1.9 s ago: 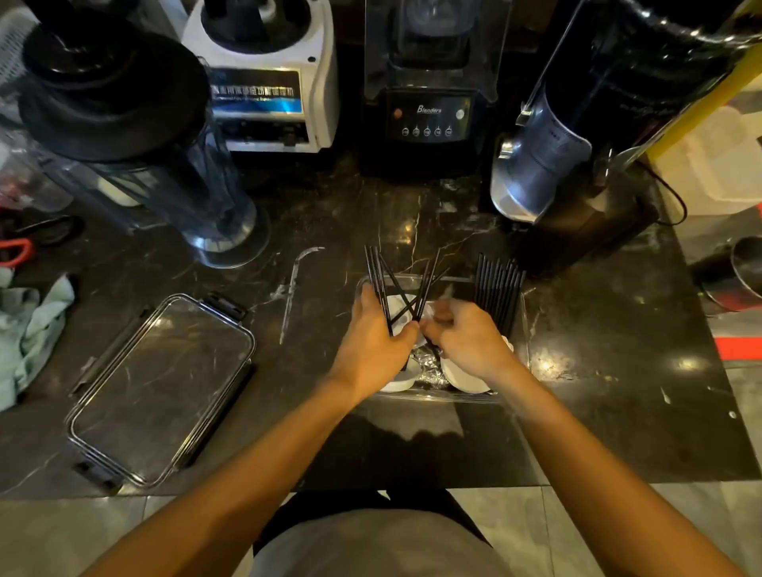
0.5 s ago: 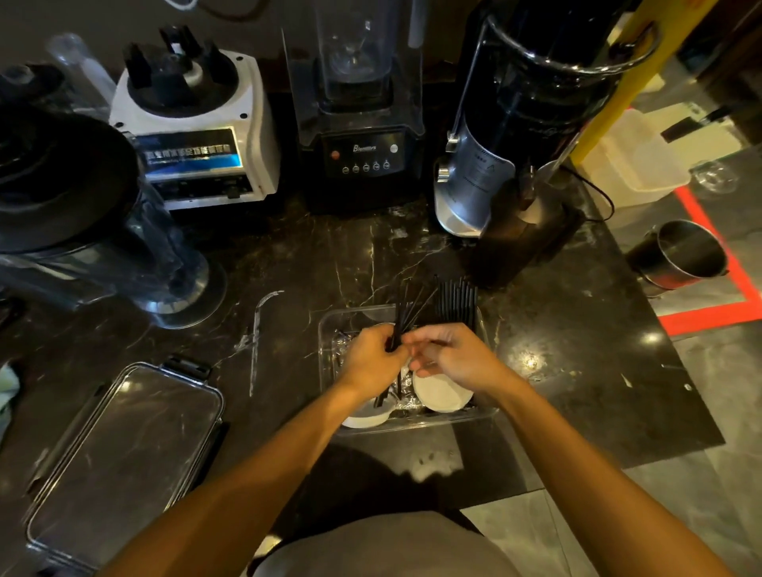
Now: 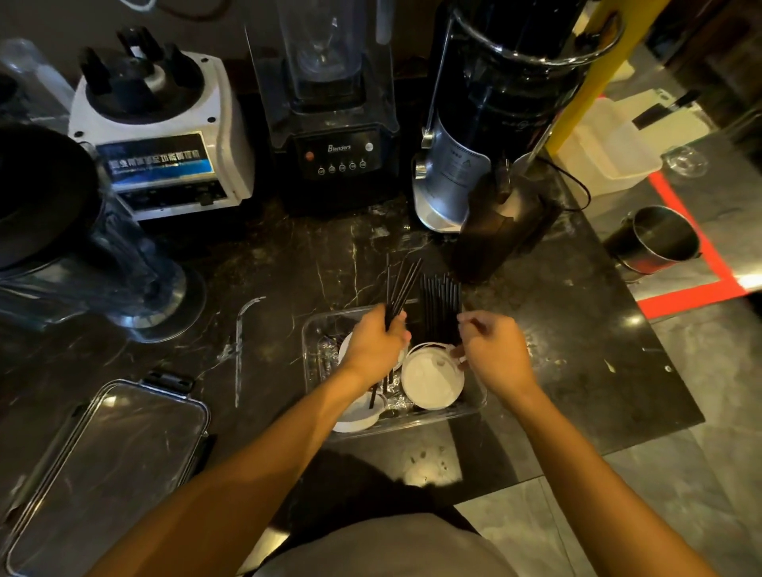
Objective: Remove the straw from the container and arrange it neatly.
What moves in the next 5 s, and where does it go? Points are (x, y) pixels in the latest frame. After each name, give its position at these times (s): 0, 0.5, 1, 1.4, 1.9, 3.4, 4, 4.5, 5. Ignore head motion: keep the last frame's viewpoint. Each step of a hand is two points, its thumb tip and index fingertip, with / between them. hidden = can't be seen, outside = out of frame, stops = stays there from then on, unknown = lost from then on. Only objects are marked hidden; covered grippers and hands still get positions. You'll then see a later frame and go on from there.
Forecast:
bundle of black straws: (392, 321) (419, 309) (414, 314) (410, 309) (385, 315) (302, 367) (295, 374) stops
left hand: (400, 315)/(406, 318) (416, 312)/(416, 311) (419, 321)/(419, 314) (422, 317)/(421, 307) (399, 294)/(397, 291) (305, 332)/(303, 321) (297, 339)/(300, 327) (294, 343)/(298, 330) (291, 341)/(295, 328)
right hand: (467, 329)/(456, 319) (442, 345)/(433, 329) (434, 339)/(429, 340) (429, 330)/(423, 338) (414, 346)/(421, 341) (400, 351)/(390, 347) (375, 375)/(387, 365) (364, 389)/(376, 366) (357, 395)/(377, 353)

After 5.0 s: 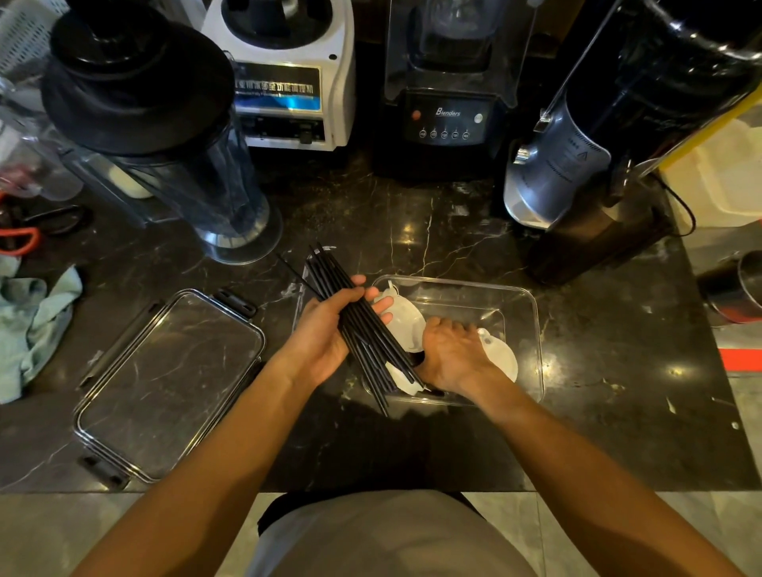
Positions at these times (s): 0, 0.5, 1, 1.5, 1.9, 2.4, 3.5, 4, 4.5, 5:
bundle of black straws: (358, 325) (340, 317) (360, 324) (370, 320) (386, 336) (349, 344) (271, 412) (260, 397) (225, 372) (176, 321)
left hand: (362, 293)/(367, 282) (346, 287)/(351, 274) (369, 291)/(375, 280) (377, 288)/(383, 277) (398, 294)/(414, 290) (360, 315)/(375, 307) (301, 392)/(313, 365) (284, 351)/(294, 341) (246, 325)/(250, 323) (155, 282)/(150, 284)
right hand: (405, 363)/(431, 328) (429, 346)/(436, 323) (438, 325)/(442, 314) (458, 251)/(450, 264) (423, 234)/(409, 240) (342, 255)/(338, 274) (218, 324)/(215, 339) (211, 310)/(216, 337) (230, 259)/(231, 278) (267, 290)/(238, 310)

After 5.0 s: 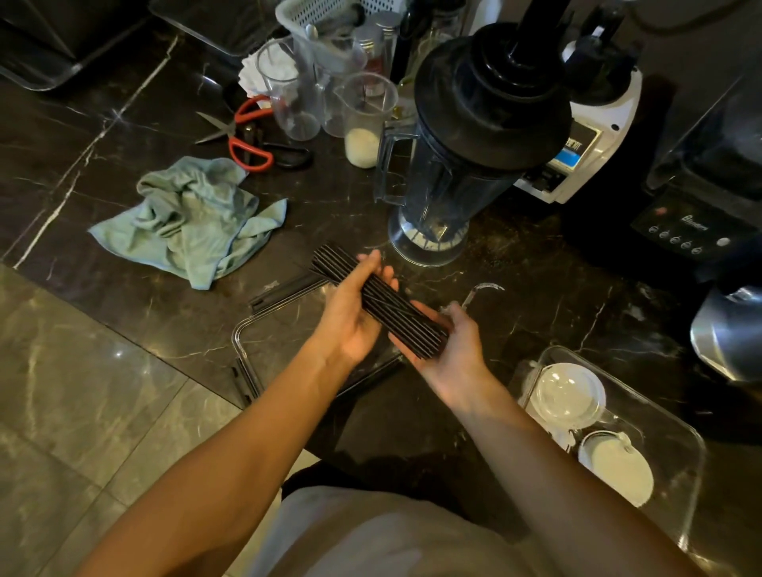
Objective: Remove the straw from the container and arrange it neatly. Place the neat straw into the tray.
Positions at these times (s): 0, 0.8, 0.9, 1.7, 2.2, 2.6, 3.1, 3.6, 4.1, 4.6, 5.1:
bundle of black straws: (380, 300) (365, 303) (372, 297) (353, 306) (356, 303) (354, 314) (351, 316) (359, 318) stops
stack of white cup lids: (569, 395) (569, 395) (569, 395) (569, 395) (569, 395) (569, 395) (569, 395) (569, 395) (571, 397) (553, 388) (577, 384)
left hand: (384, 259)/(378, 259) (377, 272)/(375, 270) (370, 277)/(366, 279) (360, 305)/(355, 308) (353, 309)/(344, 301) (343, 317)/(325, 298) (336, 318)/(309, 303) (382, 295)/(366, 287) (607, 403)/(606, 378) (570, 416)/(591, 386) (546, 380)/(575, 347)
right hand: (449, 305)/(411, 308) (366, 340)/(367, 339) (372, 333)/(374, 334) (357, 343)/(373, 330) (354, 341)/(384, 315) (385, 318)/(385, 322) (390, 319)/(391, 322) (424, 307)/(421, 314) (639, 421)/(636, 423) (585, 414)/(586, 415) (615, 411)/(608, 412)

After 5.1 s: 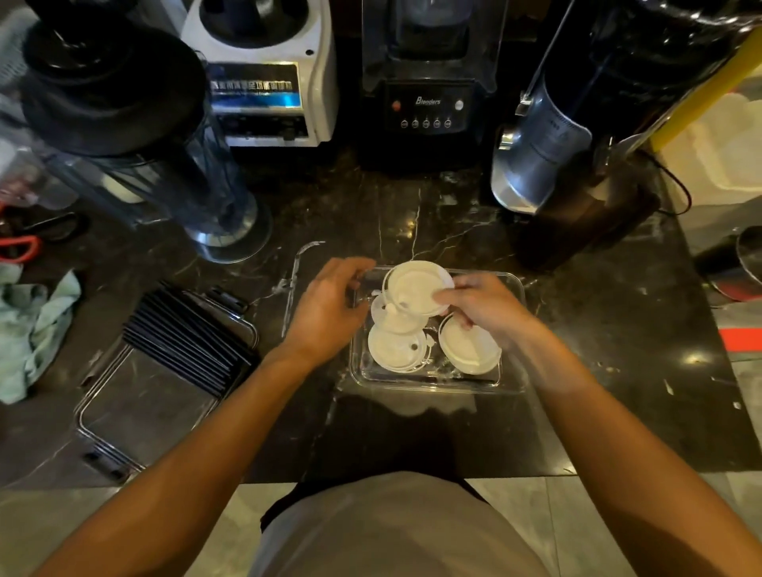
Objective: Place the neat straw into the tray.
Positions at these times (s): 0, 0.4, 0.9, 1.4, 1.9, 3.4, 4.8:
stack of white cup lids: (418, 289) (416, 294) (406, 305) (399, 312) (427, 300) (421, 303) (412, 315)
left hand: (364, 303)/(369, 262) (394, 311)/(402, 296) (352, 291)/(368, 269) (344, 300)/(349, 280) (370, 308)/(380, 276) (406, 300)/(400, 288) (404, 289)/(413, 281)
right hand: (435, 296)/(433, 299) (434, 292)/(430, 301) (424, 297)/(425, 302) (404, 303)/(412, 303) (429, 298)/(441, 298) (451, 274)/(424, 289) (438, 281)/(408, 303)

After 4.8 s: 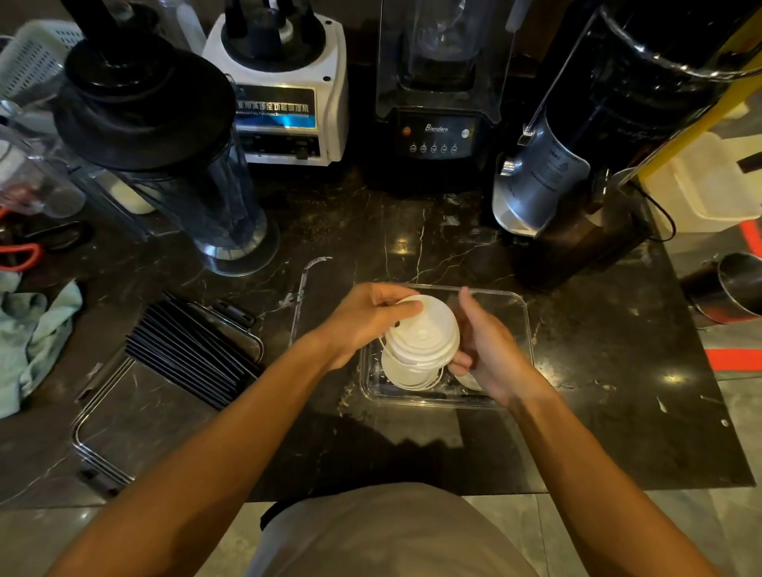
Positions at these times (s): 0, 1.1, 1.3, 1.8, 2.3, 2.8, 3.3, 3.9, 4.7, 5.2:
stack of white cup lids: (421, 331) (413, 322) (412, 311) (341, 314) (326, 311) (269, 329) (191, 382) (125, 421) (150, 435) (155, 434)
stack of white cup lids: (411, 368) (411, 368) (411, 368) (404, 361) (402, 290) (268, 342) (188, 373) (116, 426) (147, 437) (151, 435)
left hand: (416, 305)/(424, 298) (399, 303)/(410, 301) (396, 311)/(401, 305) (328, 313)/(334, 304) (316, 310)/(318, 295) (258, 337)/(263, 319) (149, 377)/(183, 355) (93, 426)/(113, 401) (138, 441)/(123, 447) (246, 340)/(242, 338)
right hand: (450, 298)/(419, 319) (436, 314)/(426, 321) (437, 303)/(424, 313) (415, 344)/(417, 332) (421, 298)/(406, 283) (301, 305)/(302, 329) (195, 341)/(206, 353) (119, 395)/(139, 383) (151, 409)/(151, 396) (279, 329)/(279, 320)

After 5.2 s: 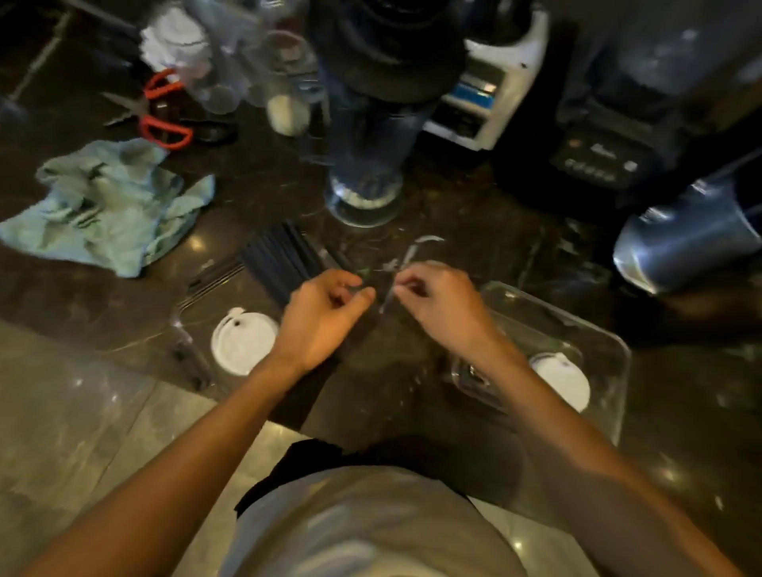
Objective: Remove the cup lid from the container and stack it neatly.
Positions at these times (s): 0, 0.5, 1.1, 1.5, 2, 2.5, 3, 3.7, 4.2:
stack of white cup lids: (560, 382) (562, 385) (554, 365) (572, 342) (626, 328) (562, 339) (556, 341) (497, 257) (343, 276)
left hand: (368, 290)/(362, 287) (562, 359)/(542, 348) (558, 346)/(541, 343) (549, 337)/(545, 329) (540, 319)/(540, 310) (541, 312)/(553, 319) (548, 319)/(554, 321) (477, 255)/(467, 236) (329, 276)/(319, 267)
right hand: (397, 290)/(397, 282) (569, 382)/(577, 363) (554, 358)/(564, 346) (596, 329)/(588, 332) (652, 331)/(632, 321) (583, 337)/(581, 330) (583, 341)/(572, 333) (522, 255)/(515, 247) (367, 263)/(365, 257)

